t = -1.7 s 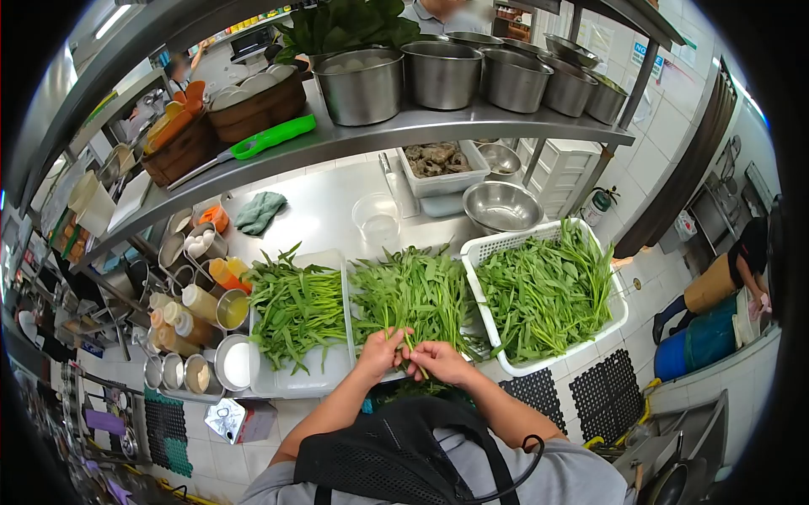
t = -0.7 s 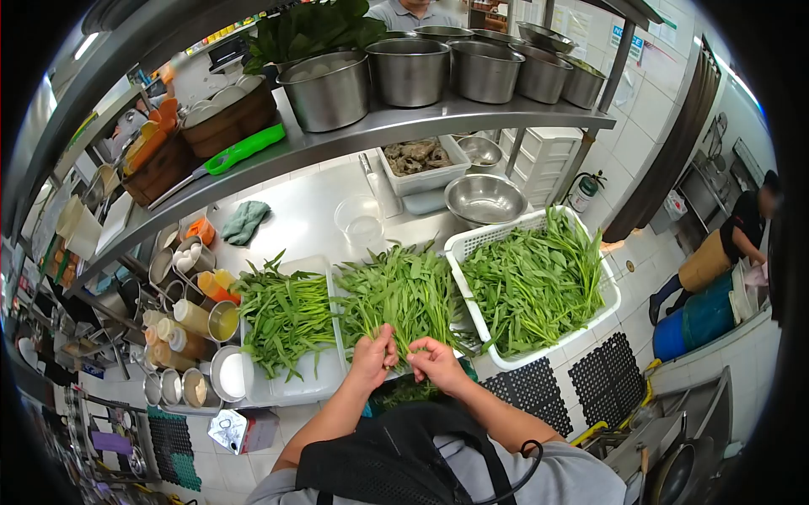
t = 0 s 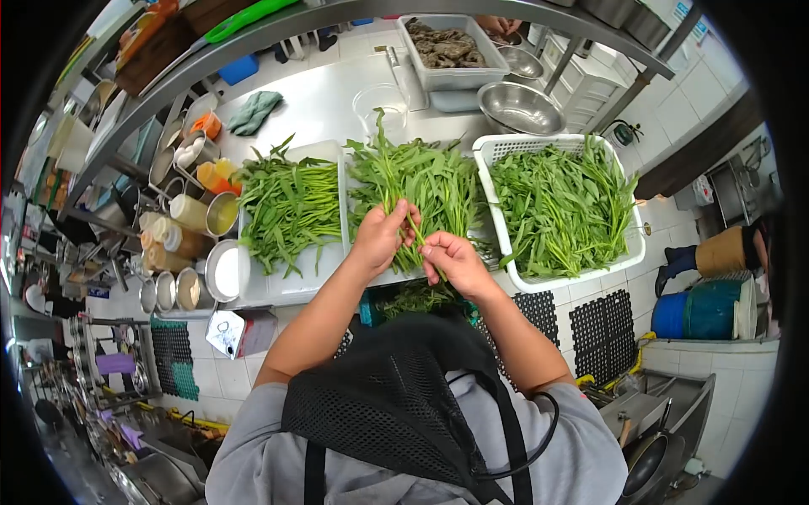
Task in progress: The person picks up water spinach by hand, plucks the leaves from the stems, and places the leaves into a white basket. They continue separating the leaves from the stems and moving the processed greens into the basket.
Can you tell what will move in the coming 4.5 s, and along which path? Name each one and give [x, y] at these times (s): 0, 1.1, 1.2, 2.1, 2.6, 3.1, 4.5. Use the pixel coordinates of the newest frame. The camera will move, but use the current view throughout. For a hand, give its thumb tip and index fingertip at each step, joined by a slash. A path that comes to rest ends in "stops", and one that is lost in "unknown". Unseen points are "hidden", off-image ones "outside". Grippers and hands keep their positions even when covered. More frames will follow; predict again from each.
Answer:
bunch of water spinach: [392, 196] [366, 221] [360, 221] [367, 253] [378, 244] [359, 195] [394, 222]
left hand: [403, 199]/[414, 211] [366, 222]/[378, 240] [361, 222]/[369, 244] [383, 244]/[395, 250] [392, 233]/[400, 243] [385, 206]/[381, 200] [416, 248]/[410, 236]
right hand: [425, 245]/[423, 251] [430, 303]/[429, 296] [427, 306]/[428, 297] [413, 252]/[425, 245] [438, 214]/[438, 212] [429, 235]/[434, 232] [434, 238]/[435, 235]

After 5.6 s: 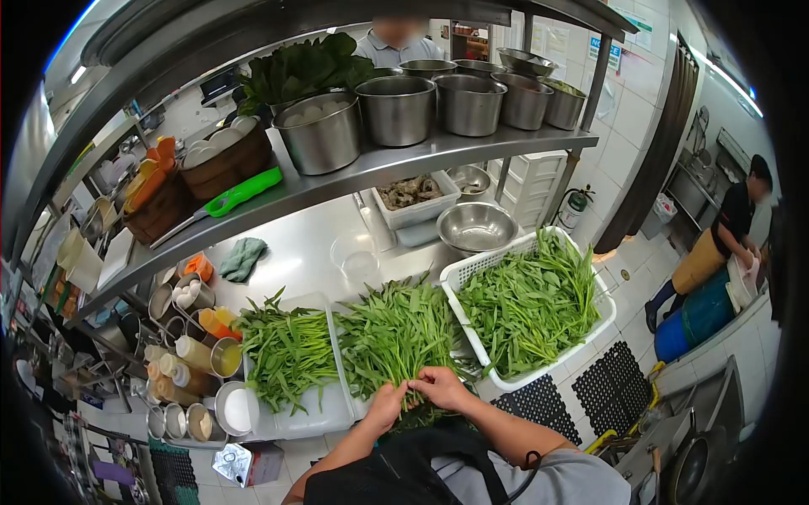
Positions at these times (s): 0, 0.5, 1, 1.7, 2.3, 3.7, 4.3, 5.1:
bunch of water spinach: [393, 372] [393, 380] [379, 376] [373, 362] [369, 373] [375, 370] [388, 375] [389, 372]
left hand: [404, 380]/[414, 384] [404, 382]/[409, 389] [388, 369]/[391, 388] [388, 373]/[396, 373] [377, 369]/[382, 386] [395, 378]/[402, 380] [405, 385]/[411, 389] [408, 392]/[407, 391]
right hand: [411, 382]/[418, 384] [413, 383]/[418, 378] [422, 373]/[428, 375] [404, 391]/[404, 386] [406, 369]/[419, 361] [413, 373]/[414, 377] [411, 379]/[411, 382] [417, 373]/[420, 376]

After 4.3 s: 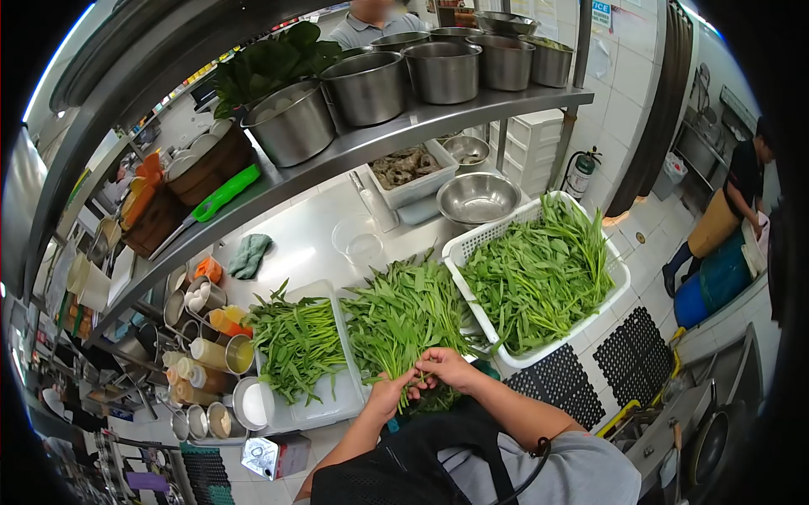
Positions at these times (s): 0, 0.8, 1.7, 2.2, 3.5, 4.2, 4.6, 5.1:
bunch of water spinach: [394, 359] [395, 356] [388, 347] [389, 361] [383, 361] [360, 362] [374, 359] [373, 364]
water spinach stalk: hidden hidden [449, 288] [403, 354] hidden hidden hidden hidden
left hand: [411, 368]/[418, 371] [415, 375]/[415, 374] [399, 358]/[405, 362] [398, 356]/[421, 358] [395, 357]/[404, 361] [376, 359]/[385, 361] [390, 358]/[394, 356] [388, 363]/[395, 367]
right hand: [418, 361]/[418, 365] [423, 355]/[427, 357] [440, 328]/[440, 324] [416, 371]/[417, 364] [401, 377]/[405, 382] [420, 324]/[421, 323] [405, 370]/[407, 366] [416, 349]/[423, 344]

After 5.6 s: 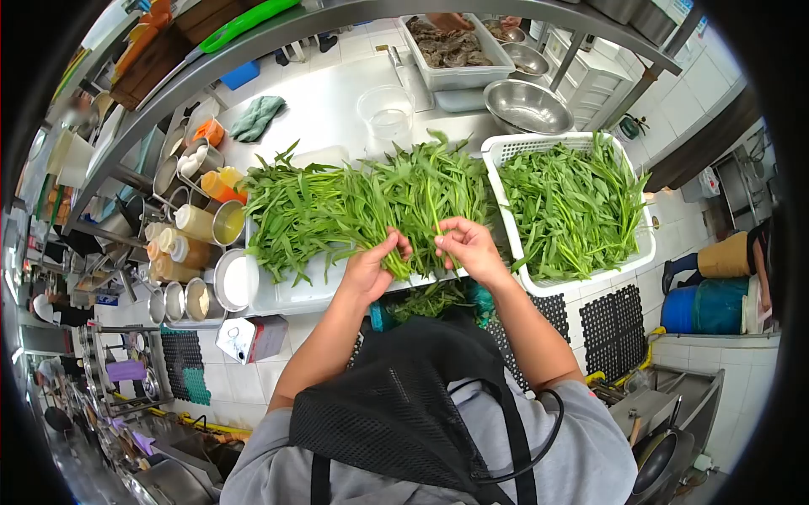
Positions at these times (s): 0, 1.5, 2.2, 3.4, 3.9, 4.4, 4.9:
bunch of water spinach: [372, 227] [375, 242] [375, 245] [376, 233] [379, 245] [382, 248] [370, 237]
water spinach stalk: hidden [466, 224] [458, 183] hidden hidden hidden hidden
water spinach stalk: hidden hidden hidden hidden hidden [462, 220] [464, 201]
left hand: [392, 233]/[396, 230] [389, 240]/[399, 247] [393, 245]/[400, 258] [398, 234]/[394, 222] [421, 269]/[417, 255] [404, 255]/[411, 247] [397, 249]/[400, 243]
right hand: [438, 237]/[437, 227] [461, 255]/[466, 253] [458, 218]/[461, 212] [429, 266]/[428, 261] [450, 256]/[446, 260] [457, 243]/[465, 243] [461, 230]/[461, 218]

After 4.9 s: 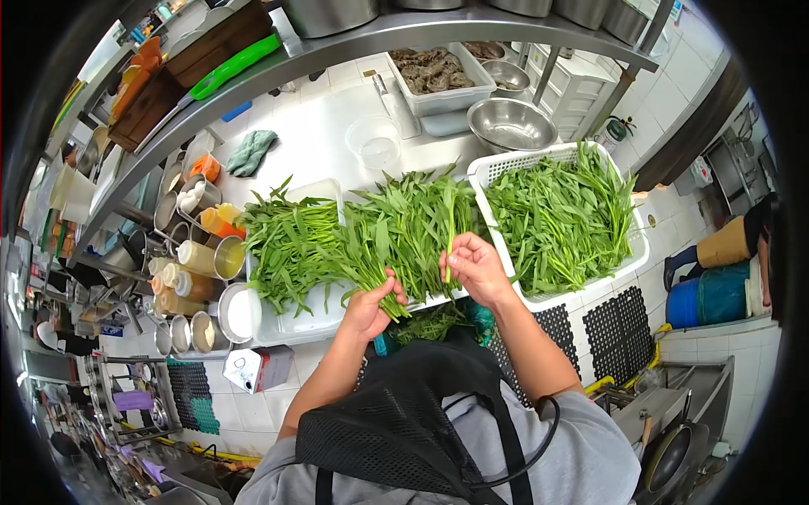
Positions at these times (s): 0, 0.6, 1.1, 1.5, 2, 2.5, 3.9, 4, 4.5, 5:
bunch of water spinach: [364, 268] [379, 257] [374, 255] [380, 256] [368, 264] [381, 278] [382, 267] [366, 273] [344, 257] [348, 257]
water spinach stalk: [450, 227] [399, 254] hidden hidden hidden hidden hidden hidden hidden hidden
water spinach stalk: hidden hidden hidden hidden hidden hidden hidden hidden [452, 212] [415, 213]
left hand: [390, 278]/[393, 271] [392, 261]/[399, 251] [397, 264]/[396, 253] [418, 283]/[417, 273] [389, 268]/[389, 267] [403, 285]/[402, 281] [408, 296]/[410, 293] [387, 279]/[395, 280] [364, 265]/[367, 262] [376, 261]/[375, 256]
right hand: [449, 255]/[449, 244] [427, 307]/[418, 291] [428, 285]/[427, 277] [442, 274]/[437, 280] [447, 324]/[449, 314] [428, 308]/[422, 309] [440, 307]/[435, 298] [452, 284]/[452, 267] [455, 233]/[460, 225] [427, 240]/[428, 236]

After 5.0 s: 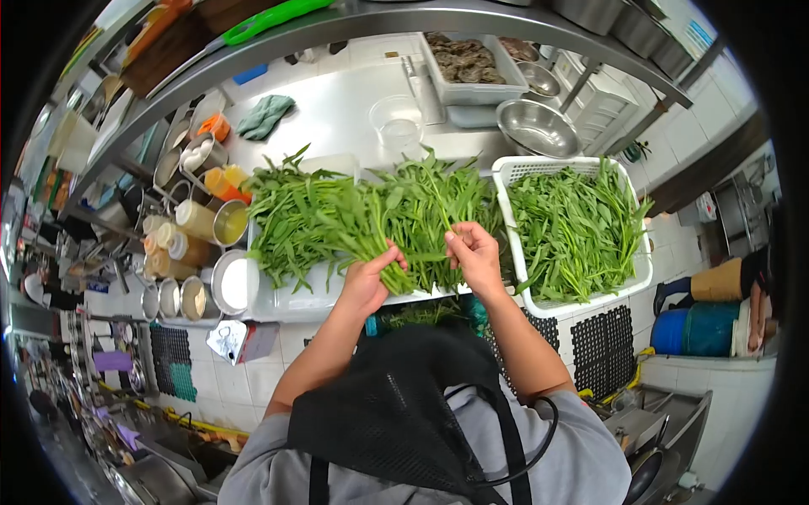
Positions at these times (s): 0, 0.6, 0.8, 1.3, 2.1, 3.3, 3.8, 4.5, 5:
bunch of water spinach: [364, 237] [370, 236] [370, 236] [407, 232] [398, 247] [364, 238] [348, 224] [380, 229] [382, 232]
water spinach stalk: [440, 202] [396, 236] [396, 241] hidden hidden hidden hidden hidden hidden
broad-leaved water spinach stalk: hidden hidden hidden hidden hidden [496, 129] [400, 203] [393, 214] [395, 220]
left hand: [393, 246]/[392, 240] [394, 243]/[394, 242] [392, 241]/[395, 239] [423, 260]/[427, 252] [408, 257]/[414, 259] [387, 244]/[390, 240] [372, 224]/[376, 222] [410, 244]/[409, 236] [406, 246]/[411, 238]
right hand: [449, 232]/[450, 227] [424, 270]/[419, 263] [428, 268]/[423, 264] [450, 262]/[447, 264] [459, 291]/[459, 289] [494, 213]/[491, 202] [428, 260]/[424, 246] [430, 279]/[428, 267] [434, 277]/[427, 274]

